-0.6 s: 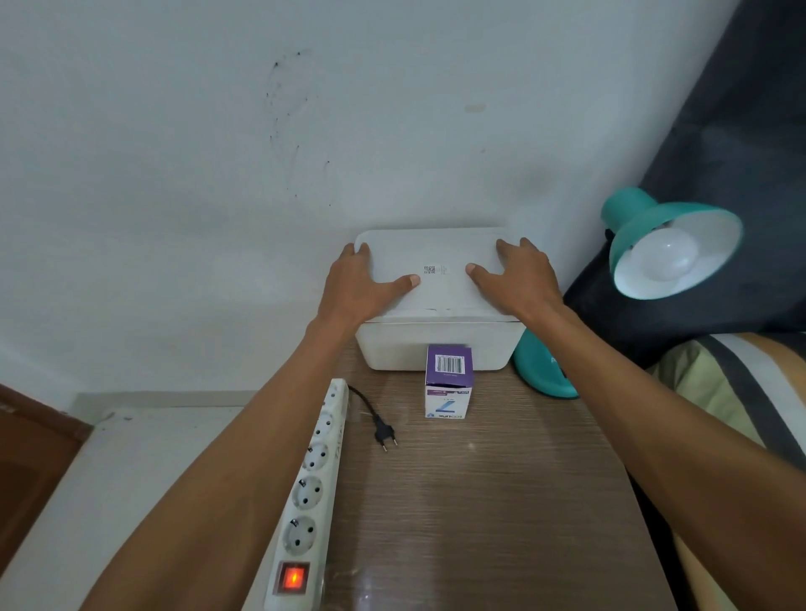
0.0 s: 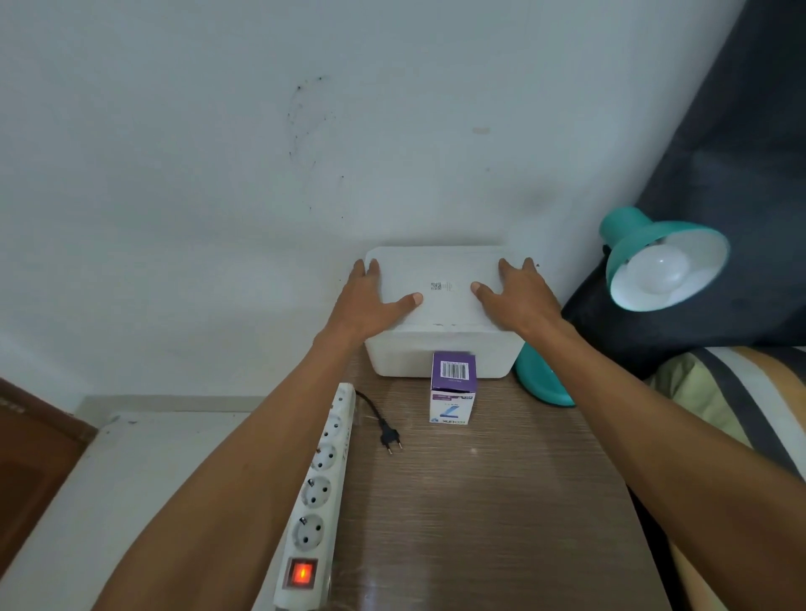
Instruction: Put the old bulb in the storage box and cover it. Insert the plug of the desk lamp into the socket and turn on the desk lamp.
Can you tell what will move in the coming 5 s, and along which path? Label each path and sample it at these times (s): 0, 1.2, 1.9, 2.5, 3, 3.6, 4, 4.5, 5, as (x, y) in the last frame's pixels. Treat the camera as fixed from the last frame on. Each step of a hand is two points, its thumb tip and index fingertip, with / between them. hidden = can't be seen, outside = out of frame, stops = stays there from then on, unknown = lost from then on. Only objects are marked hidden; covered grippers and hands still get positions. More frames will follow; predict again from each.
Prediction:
black lamp plug: (389, 436) (373, 433) (326, 424) stops
left hand: (421, 290)/(375, 263) (350, 495)/(316, 425) (350, 489)/(313, 424) (350, 490)/(314, 427) (346, 492)/(313, 438) (551, 475)/(534, 416) (560, 422)/(543, 375) (552, 414)/(538, 376) (551, 413)/(539, 375)
right hand: (475, 282)/(505, 263) (375, 415)/(376, 419) (324, 426)/(322, 420) (327, 430)/(324, 423) (371, 450)/(374, 432) (572, 446)/(587, 421) (578, 409)/(581, 381) (567, 411)/(571, 384) (565, 408)/(572, 379)

